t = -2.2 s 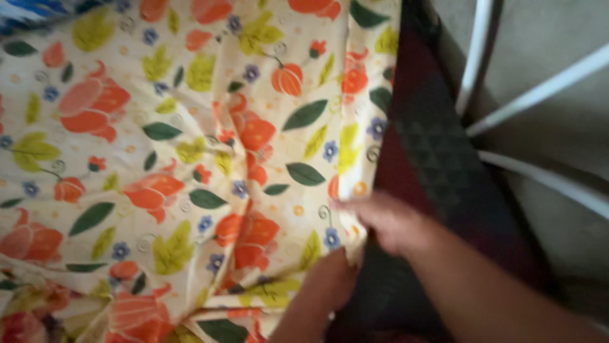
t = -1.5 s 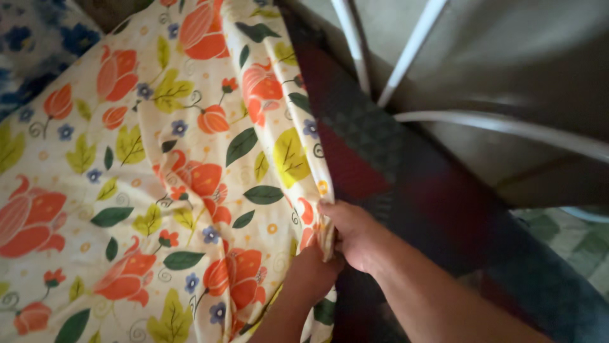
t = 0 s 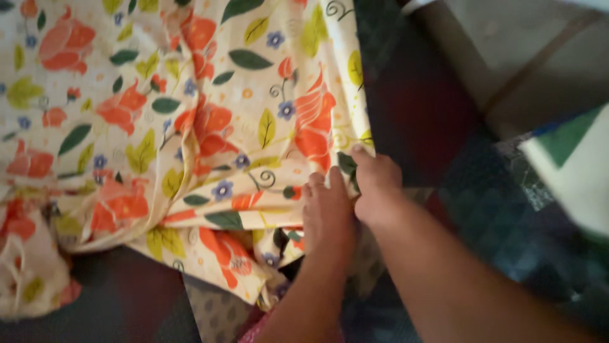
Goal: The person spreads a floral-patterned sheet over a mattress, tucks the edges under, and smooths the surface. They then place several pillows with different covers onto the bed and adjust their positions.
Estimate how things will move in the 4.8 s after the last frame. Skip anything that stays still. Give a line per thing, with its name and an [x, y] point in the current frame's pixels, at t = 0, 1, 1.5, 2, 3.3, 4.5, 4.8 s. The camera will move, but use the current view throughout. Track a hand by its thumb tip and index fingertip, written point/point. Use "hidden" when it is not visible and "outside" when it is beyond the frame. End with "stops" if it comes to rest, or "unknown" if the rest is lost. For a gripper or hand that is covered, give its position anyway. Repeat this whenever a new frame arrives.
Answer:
cream floral bed sheet: [190, 129] [151, 137] [139, 115] [148, 127] [264, 66] [332, 34] [321, 15]
left hand: [341, 201]/[333, 173] [318, 245]/[290, 202] [307, 249]/[299, 230] [318, 228]/[309, 204] [410, 149]/[406, 127] [494, 96]/[490, 53] [490, 78]/[489, 67]
right hand: [357, 148]/[354, 159] [322, 178]/[322, 184] [310, 204]/[314, 195] [327, 155]/[322, 160] [441, 27]/[403, 42] outside/[525, 11] outside/[528, 1]

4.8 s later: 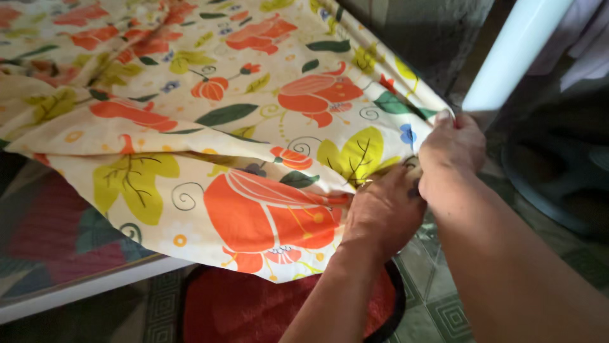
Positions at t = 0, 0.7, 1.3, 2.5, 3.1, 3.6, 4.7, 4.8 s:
cream floral bed sheet: [228, 119] [216, 115] [200, 106] [218, 101] [208, 88] [204, 87] [192, 114] [193, 115]
dark geometric-patterned mattress: [57, 229] [57, 229] [57, 229] [13, 258] [6, 245] [3, 251] outside [2, 275]
left hand: [421, 193]/[419, 180] [386, 176]/[388, 166] [387, 155]/[403, 167] [319, 122]/[327, 115] [321, 119]/[326, 118] [318, 122]/[323, 121] [311, 123]/[341, 117] [331, 116]/[363, 114]
right hand: [444, 113]/[442, 120] [454, 95]/[442, 109] [463, 84]/[438, 79] [467, 43]/[439, 62] [471, 76]/[450, 75] [463, 86]/[439, 82] [446, 51]/[437, 55] [445, 49]/[434, 56]

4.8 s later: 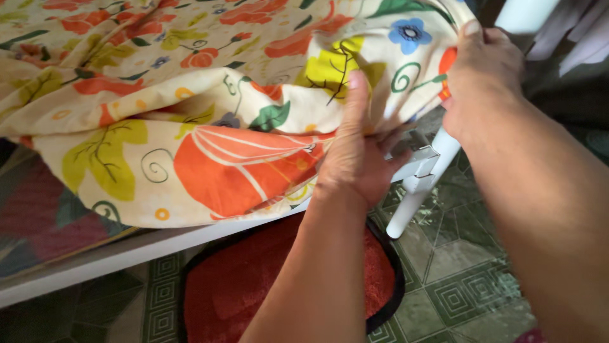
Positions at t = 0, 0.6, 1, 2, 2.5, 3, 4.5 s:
cream floral bed sheet: [219, 91] [216, 92] [198, 103] [193, 99] [203, 100] [212, 96] [234, 111]
dark geometric-patterned mattress: [43, 214] [63, 227] [51, 259] [41, 242] [45, 224] [57, 225] [79, 226]
left hand: [355, 85]/[386, 93] [356, 87]/[358, 86] [324, 122]/[325, 116] [332, 112]/[336, 103] [341, 86]/[340, 82] [343, 82]/[346, 80] [310, 80]/[339, 61]
right hand: [473, 22]/[461, 33] [444, 44]/[440, 56] [398, 70]/[415, 55] [423, 55]/[430, 68] [446, 55]/[441, 57] [465, 38]/[427, 60] [446, 59]/[426, 42]

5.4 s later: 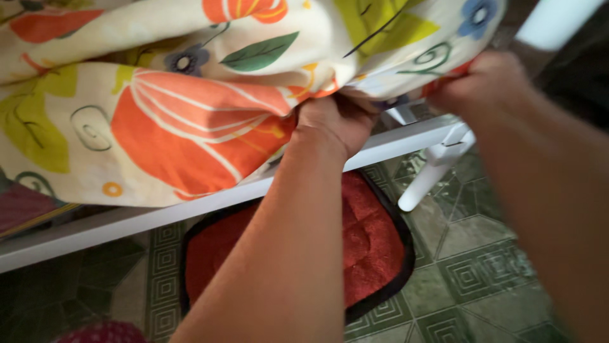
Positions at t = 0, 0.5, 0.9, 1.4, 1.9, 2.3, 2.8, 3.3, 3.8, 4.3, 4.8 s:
cream floral bed sheet: [224, 76] [220, 63] [190, 48] [161, 42] [176, 41] [170, 16] [167, 18] [142, 39] [140, 75] [114, 86] [94, 85]
dark geometric-patterned mattress: [24, 205] outside outside outside outside outside hidden hidden hidden hidden hidden
left hand: [339, 53]/[361, 49] [299, 125]/[303, 114] [180, 142]/[226, 118] outside/[27, 140] [92, 156]/[121, 152] outside outside outside outside outside outside
right hand: [464, 19]/[437, 20] [469, 42]/[447, 32] [349, 129]/[337, 93] [374, 60]/[377, 51] [368, 66]/[353, 57] [404, 62]/[391, 63] [406, 96]/[398, 93] [418, 33]/[426, 36] outside [43, 240]/[16, 249] [99, 229]/[23, 129]

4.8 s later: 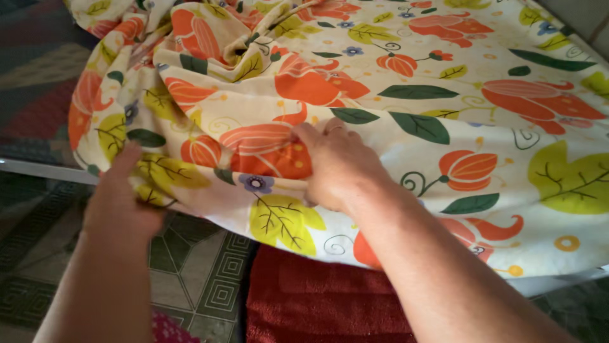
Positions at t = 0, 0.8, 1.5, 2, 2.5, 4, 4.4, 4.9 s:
cream floral bed sheet: [333, 110] [349, 116] [360, 104] [366, 116] [372, 109] [391, 56] [419, 55] [449, 46]
dark geometric-patterned mattress: [38, 91] [83, 110] [90, 104] [242, 152] hidden [141, 108] stops
left hand: [139, 144]/[148, 139] [194, 167]/[190, 152] [293, 183]/[277, 179] [348, 132]/[361, 132] [314, 106]/[349, 89] [452, 87]/[431, 120] [472, 82]/[443, 60] [462, 105]/[434, 78]
right hand: [302, 204]/[293, 125] [350, 212]/[350, 202] [338, 171]/[346, 156] [415, 255]/[407, 222] [483, 186]/[503, 169] outside [572, 82]/[589, 78] outside

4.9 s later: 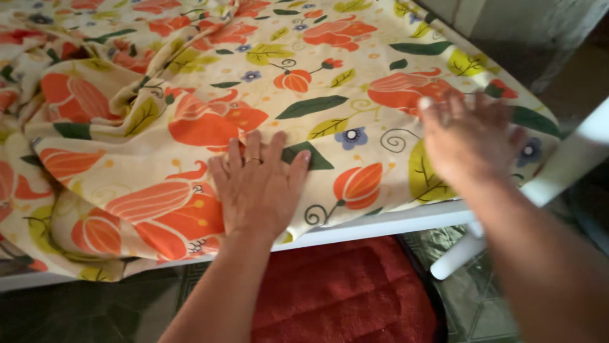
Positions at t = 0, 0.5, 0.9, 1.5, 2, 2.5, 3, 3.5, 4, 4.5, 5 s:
cream floral bed sheet: [262, 110] [272, 100] [260, 89] [224, 99] [241, 94] [236, 143] [222, 182] [213, 178] [148, 138] [78, 119] [45, 197]
left hand: [306, 153]/[281, 127] [315, 154]/[279, 132] [311, 163]/[271, 132] [284, 206]/[273, 201] [283, 209]/[245, 149] [158, 188]/[158, 184] [126, 197]/[127, 191] [84, 273]/[36, 277] [49, 230]/[56, 228] outside outside
right hand: [433, 104]/[456, 84] [481, 108]/[529, 94] [377, 144]/[402, 107] [393, 178]/[393, 170] [294, 203]/[281, 161] [205, 211]/[210, 178] [145, 235]/[148, 200] [145, 247]/[149, 245] [20, 208]/[45, 192] outside outside

